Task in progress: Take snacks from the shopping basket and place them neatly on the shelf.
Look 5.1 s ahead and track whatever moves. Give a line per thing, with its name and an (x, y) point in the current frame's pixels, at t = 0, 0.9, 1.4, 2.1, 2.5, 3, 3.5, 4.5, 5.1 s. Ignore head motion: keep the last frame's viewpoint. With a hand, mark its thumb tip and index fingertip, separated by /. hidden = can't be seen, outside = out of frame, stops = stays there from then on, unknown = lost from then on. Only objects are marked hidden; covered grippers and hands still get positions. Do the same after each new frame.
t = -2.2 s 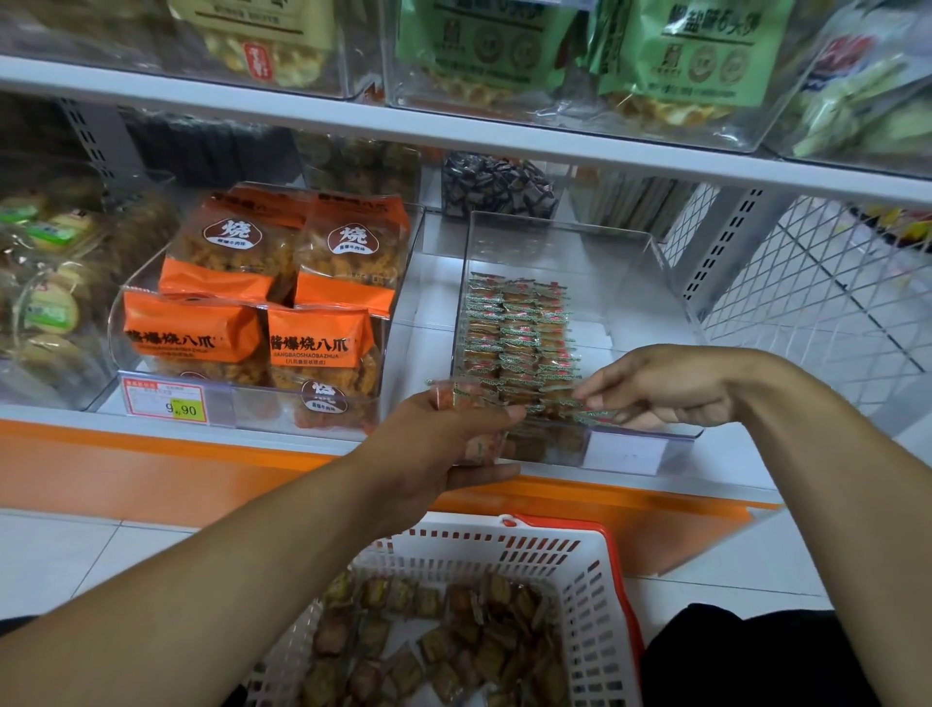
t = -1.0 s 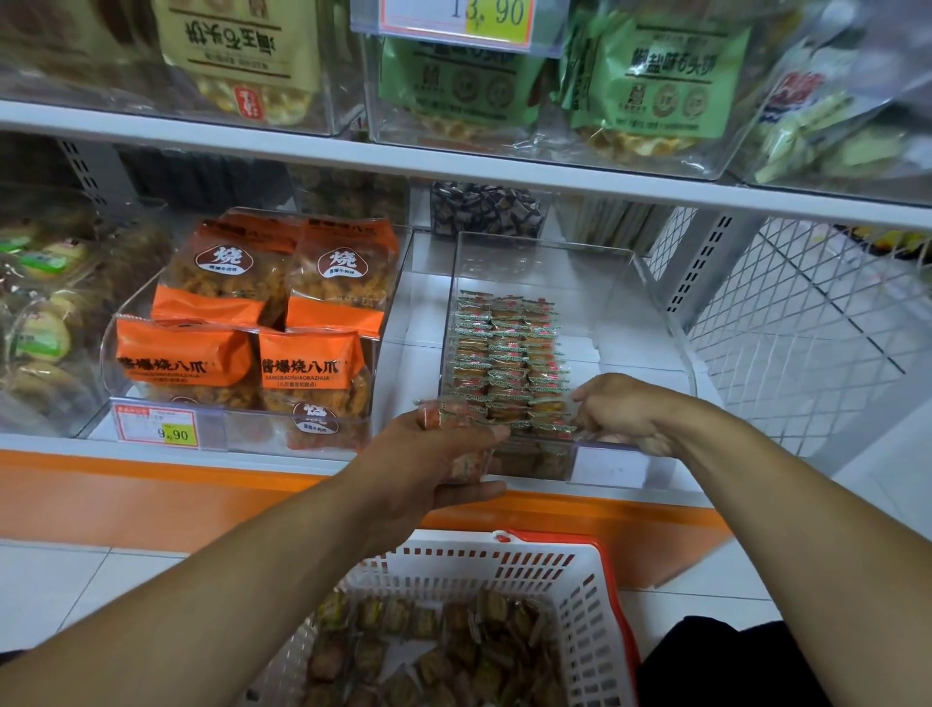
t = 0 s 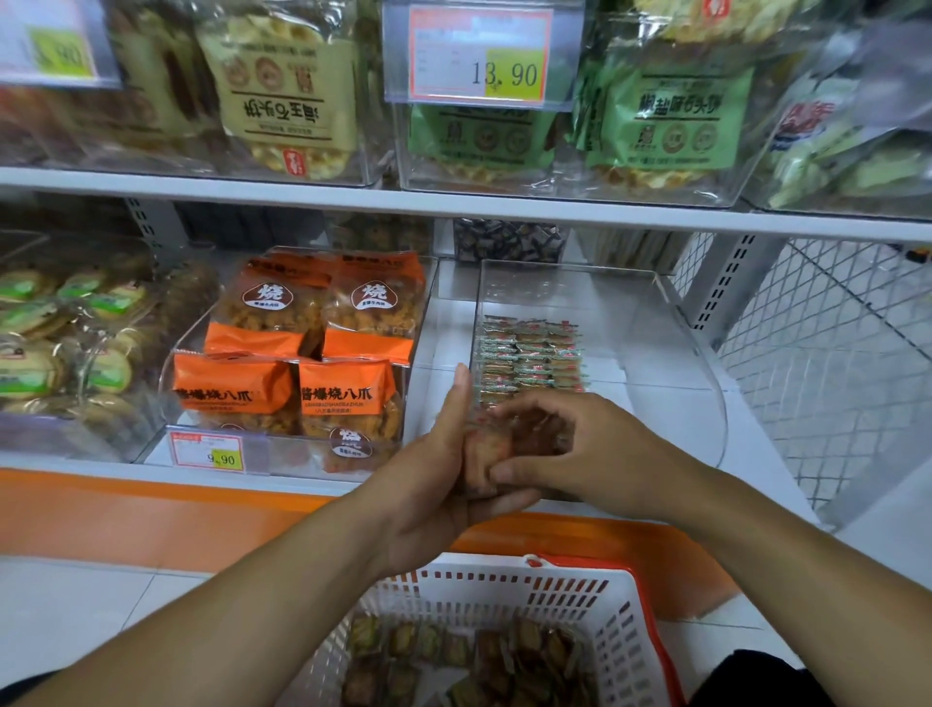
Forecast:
handful of small wrapped snacks: (492, 449) (490, 442) (467, 441) (452, 475) (405, 525) (366, 493) (339, 487) (485, 451) (500, 440)
left hand: (470, 365)/(546, 415) (482, 412)/(511, 412) (467, 459)/(475, 415) (437, 443)/(457, 457) (421, 578)/(425, 541) (366, 538)/(372, 511) (344, 499)/(335, 490) (485, 403)/(531, 428) (497, 471)/(499, 422)
right hand: (493, 468)/(487, 416) (515, 437)/(508, 418) (495, 422)/(498, 365) (464, 488)/(434, 434) (411, 548)/(412, 501) (431, 503)/(426, 455) (426, 503)/(434, 472) (482, 463)/(475, 401) (550, 395)/(544, 366)

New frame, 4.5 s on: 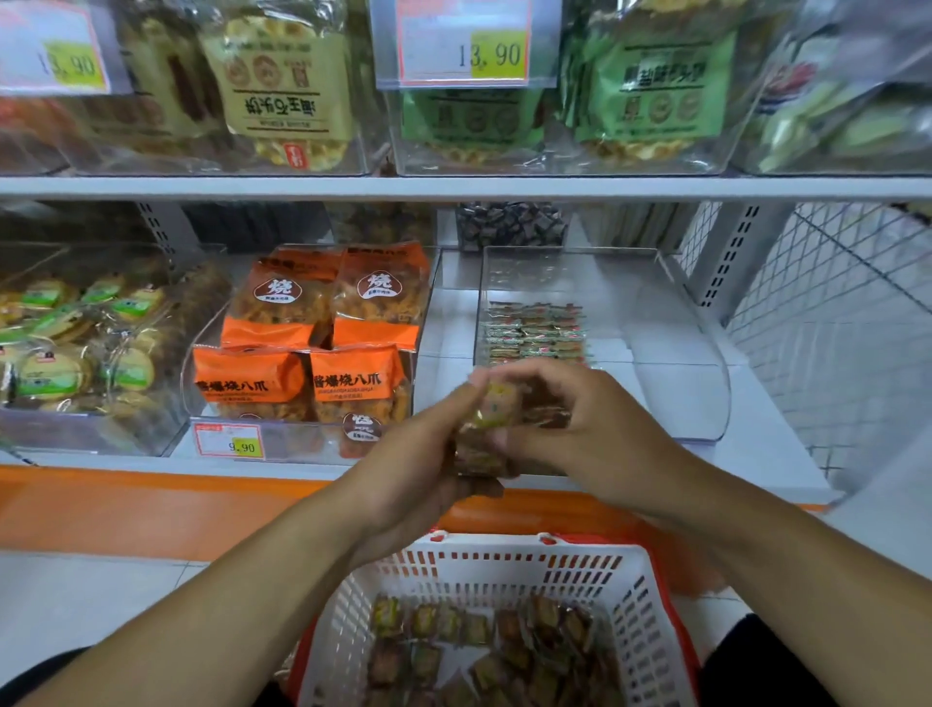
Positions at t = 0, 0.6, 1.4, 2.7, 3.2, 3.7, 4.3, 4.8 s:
handful of small wrapped snacks: (492, 426) (507, 415) (565, 365) (597, 330) stops
left hand: (489, 377)/(536, 401) (503, 442)/(505, 398) (549, 404)/(566, 344) (596, 451)/(593, 395) (525, 492)/(565, 461) outside/(421, 684) outside/(457, 675) outside/(461, 666)
right hand: (489, 435)/(480, 376) (553, 370)/(546, 340) (548, 398)/(535, 348) (600, 338)/(601, 325) (586, 296)/(566, 283) (528, 702)/(534, 657) outside/(483, 638) outside/(483, 641)

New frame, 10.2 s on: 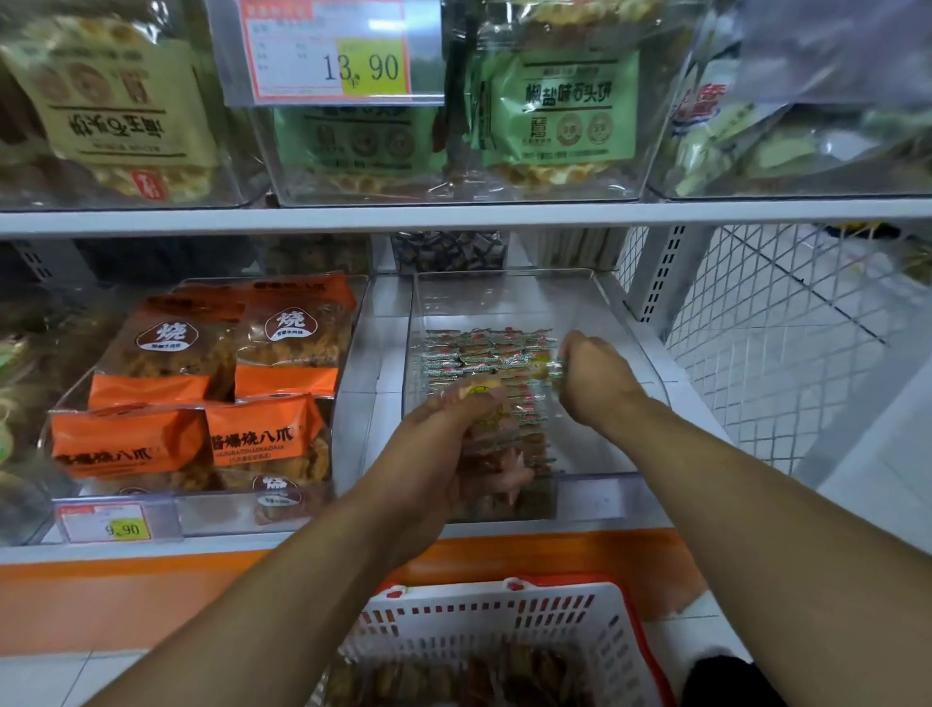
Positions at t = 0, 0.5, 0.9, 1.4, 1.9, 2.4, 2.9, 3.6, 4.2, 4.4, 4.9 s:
handful of small wrapped snacks: (488, 423) (483, 429) (452, 401) (401, 393) (421, 403) (427, 422) (417, 401) (410, 403) (457, 429) (461, 424) (467, 418)
small wrapped snack packet: hidden hidden hidden (487, 404) (464, 391) (470, 414) (492, 424) (486, 403) (553, 382) (550, 380) hidden
left hand: (501, 390)/(505, 397) (494, 399)/(510, 410) (452, 361)/(474, 368) (407, 359)/(421, 365) (415, 378)/(448, 377) (416, 368)/(452, 394) (444, 392)/(464, 392) (463, 398)/(480, 389) (482, 409)/(489, 412) (485, 409)/(488, 405) (463, 393)/(485, 388)
right hand: (568, 386)/(565, 364) (552, 372)/(560, 338) (504, 314)/(503, 327) (473, 417)/(470, 392) (493, 408)/(457, 376) (484, 434)/(475, 363) (492, 425)/(465, 358) (481, 416)/(459, 390) (558, 398)/(568, 368) (570, 391)/(570, 365) (540, 329)/(529, 303)

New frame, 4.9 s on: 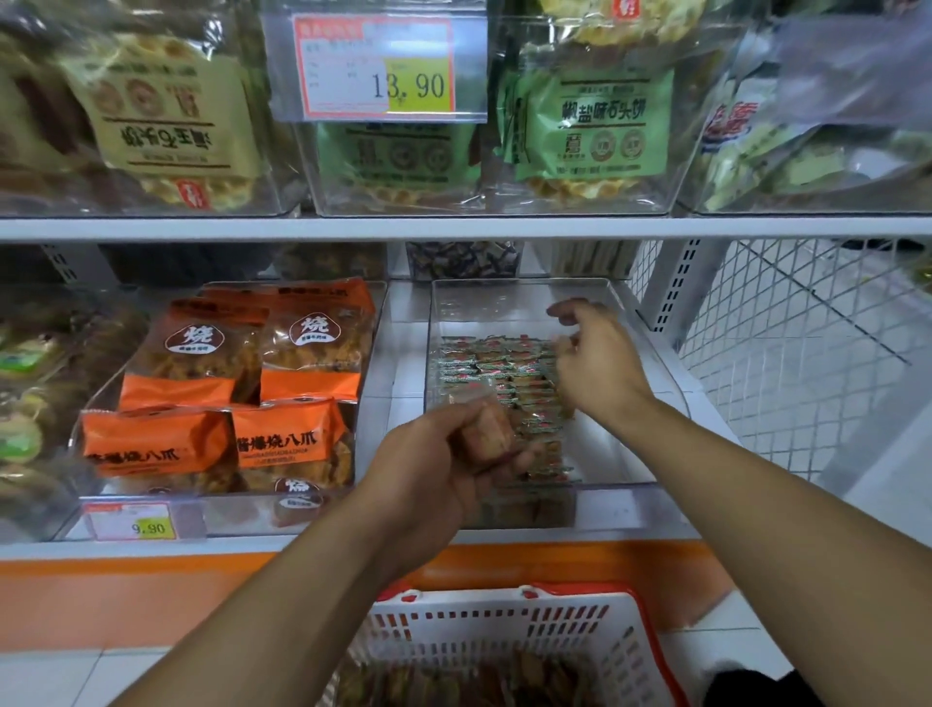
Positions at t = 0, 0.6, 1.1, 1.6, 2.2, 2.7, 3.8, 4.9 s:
handful of small wrapped snacks: (484, 426) (485, 427) (501, 459) (539, 397) (565, 403) (560, 399) (572, 422) (572, 422)
left hand: (485, 402)/(506, 397) (447, 407)/(501, 417) (495, 446)/(523, 428) (536, 448)/(507, 388) (530, 524)/(532, 453) (530, 529)/(534, 454) outside outside
right hand: (558, 339)/(548, 312) (538, 426)/(531, 411) (514, 446)/(504, 382) (550, 401)/(542, 366) (567, 416)/(568, 368) (564, 406)/(570, 368) outside outside

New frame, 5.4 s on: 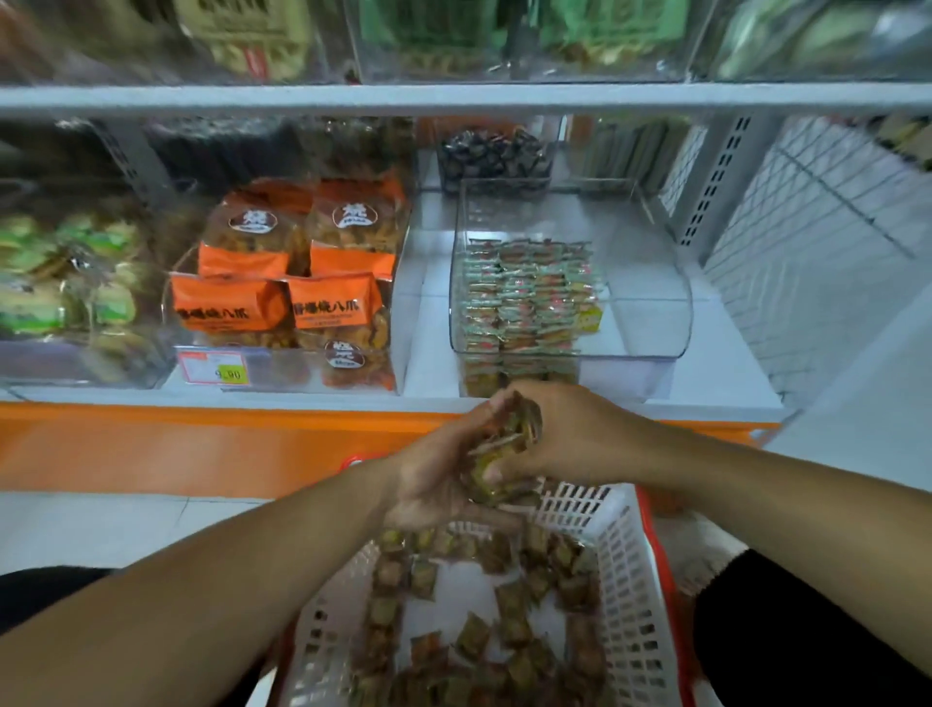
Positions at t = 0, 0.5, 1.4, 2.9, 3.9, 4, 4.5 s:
handful of small wrapped snacks: (499, 455) (485, 334) (504, 345) (522, 338) (490, 318) (491, 321) (495, 328)
left hand: (516, 402)/(546, 435) (484, 329)/(506, 327) (498, 320)/(488, 318) (515, 328)/(515, 304) (470, 321)/(479, 328) (476, 324)/(481, 337) (486, 333)/(479, 342)
right hand: (483, 477)/(488, 422) (503, 334)/(502, 286) (490, 298)/(492, 352) (539, 276)/(498, 316) (537, 324)/(522, 296) (530, 320)/(519, 294) (523, 331)/(508, 277)

